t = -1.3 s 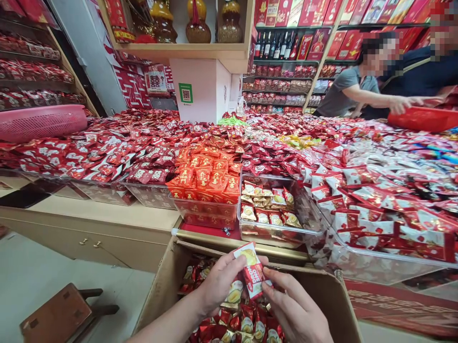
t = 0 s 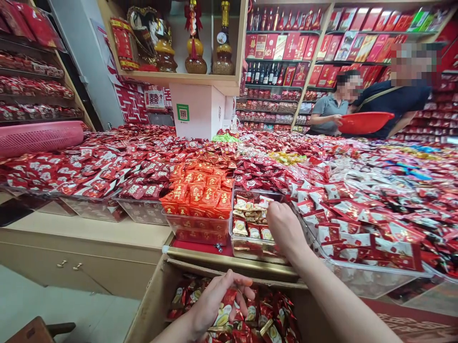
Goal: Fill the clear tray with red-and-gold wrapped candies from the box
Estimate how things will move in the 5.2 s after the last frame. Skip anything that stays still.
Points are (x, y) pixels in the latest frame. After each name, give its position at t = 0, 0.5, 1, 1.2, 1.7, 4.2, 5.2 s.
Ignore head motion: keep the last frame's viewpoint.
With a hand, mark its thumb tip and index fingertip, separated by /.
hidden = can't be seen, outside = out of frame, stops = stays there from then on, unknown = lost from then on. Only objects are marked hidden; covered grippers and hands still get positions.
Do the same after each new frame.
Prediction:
white, red and yellow candy packet: (253, 259) (263, 230) (269, 209) stops
red-and-gold wrapped candy: hidden hidden (226, 298) (228, 301) (241, 276) hidden hidden
left hand: (233, 269)/(252, 285) (238, 277)/(252, 291) (226, 268)/(244, 262) (226, 272)/(242, 258) (243, 278)/(253, 269) unknown
right hand: (274, 213)/(269, 217) (269, 210)/(265, 209) (235, 273)/(229, 262) (228, 324)/(227, 298) (255, 269)/(258, 268) (244, 320)/(238, 321) (260, 299)/(259, 281)

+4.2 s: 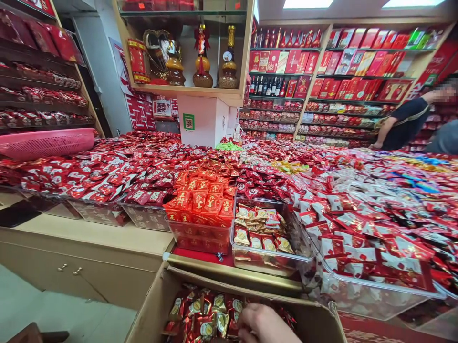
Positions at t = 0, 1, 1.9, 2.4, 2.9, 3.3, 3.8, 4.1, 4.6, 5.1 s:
red-and-gold wrapped candy: hidden (255, 310) (249, 294) (266, 236) hidden hidden hidden hidden hidden hidden
red-and-gold wrapped candy: hidden hidden hidden hidden hidden (230, 297) (243, 283) (242, 282) (244, 287) (264, 240)
right hand: (245, 335)/(238, 336) (261, 312)/(260, 293) (260, 306)/(265, 301) (268, 234)/(270, 235) (273, 241)/(273, 237) (237, 289)/(244, 290) (248, 294)/(251, 298) (251, 295)/(250, 294) (257, 308)/(250, 304) (268, 249)/(267, 251)

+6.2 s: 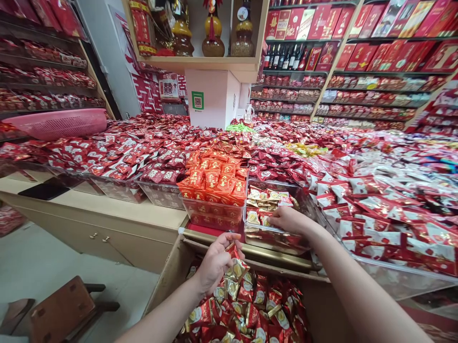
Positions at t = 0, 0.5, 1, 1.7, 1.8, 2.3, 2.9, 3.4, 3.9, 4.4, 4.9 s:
red-and-gold wrapped candy: (235, 261) (243, 252) (252, 267) (254, 278) (274, 258) (263, 221) (256, 220) hidden hidden hidden hidden
left hand: (235, 262)/(239, 238) (244, 252)/(239, 234) (255, 265)/(254, 254) (254, 273)/(253, 261) (249, 259)/(251, 259) (247, 267)/(252, 267) (247, 269)/(252, 269) (248, 271)/(254, 270) (248, 271)/(255, 271) (262, 305)/(263, 270) (261, 271)/(256, 254)
right hand: (268, 219)/(280, 227) (273, 225)/(271, 223) (256, 277)/(256, 276) (261, 284)/(258, 266) (277, 264)/(277, 254) (261, 222)/(269, 225) (260, 222)/(262, 226) (278, 329)/(266, 324) unknown

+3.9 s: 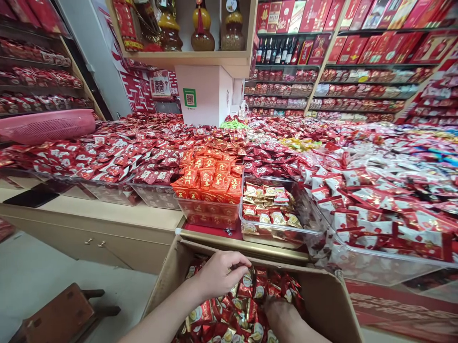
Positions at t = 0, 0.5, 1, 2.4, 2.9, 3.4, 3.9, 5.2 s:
red-and-gold wrapped candy: hidden (258, 285) (263, 278) (257, 287) (283, 216) hidden hidden hidden
left hand: (246, 269)/(252, 268) (259, 302)/(260, 267) (258, 269)/(253, 251) (267, 295)/(267, 262) (265, 308)/(267, 289) (264, 318)/(267, 297) (262, 320)/(266, 298) (264, 327)/(268, 305)

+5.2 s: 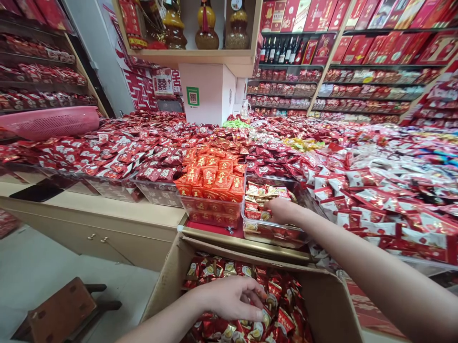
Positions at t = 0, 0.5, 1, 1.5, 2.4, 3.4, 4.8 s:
red-and-gold wrapped candy: hidden hidden hidden hidden (260, 279) (269, 281) (253, 208)
white, red and yellow candy packet: hidden hidden hidden hidden (255, 312) (248, 302) (247, 305)
red-and-gold wrapped candy: hidden hidden hidden hidden (280, 315) (263, 320) (268, 309)
left hand: (266, 323)/(269, 302) (257, 326)/(256, 299) (242, 338)/(246, 336) (244, 325)/(247, 315) (265, 311)/(271, 268) (258, 291)/(247, 302) (260, 296)/(266, 295)
right hand: (271, 220)/(267, 212) (270, 222)/(272, 220) (278, 337)/(268, 332) (272, 326)/(271, 332) (272, 276)/(272, 286) (281, 281)/(277, 276) (256, 211)/(255, 214)

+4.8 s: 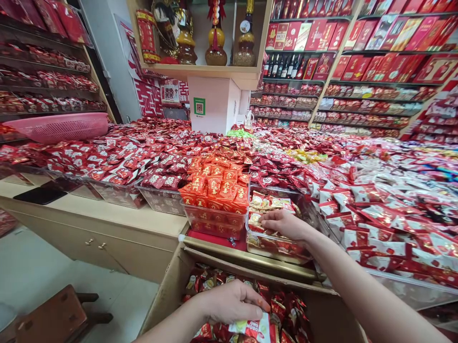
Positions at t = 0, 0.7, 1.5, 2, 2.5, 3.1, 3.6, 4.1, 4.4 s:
white, red and yellow candy packet: (252, 327) (253, 323) (253, 317) (251, 295) (256, 307) (257, 299) (253, 292) (253, 296) (252, 297)
red-and-gold wrapped candy: (274, 333) (276, 329) (277, 322) (274, 287) (277, 277) (276, 279) (271, 216) (257, 220) (257, 221)
left hand: (266, 316)/(271, 316) (266, 312)/(271, 307) (266, 307)/(270, 298) (260, 287)/(261, 274) (264, 294)/(267, 270) (264, 282)/(263, 276) (257, 274)/(255, 267) (260, 277)/(256, 271) (260, 278)/(257, 273)
right hand: (261, 224)/(260, 226) (258, 223)/(267, 232) (264, 232)/(259, 234) (271, 225)/(267, 224) (285, 276)/(286, 284) (296, 285)/(287, 263) (282, 216)/(275, 210) (264, 225)/(263, 227) (262, 222)/(261, 227)

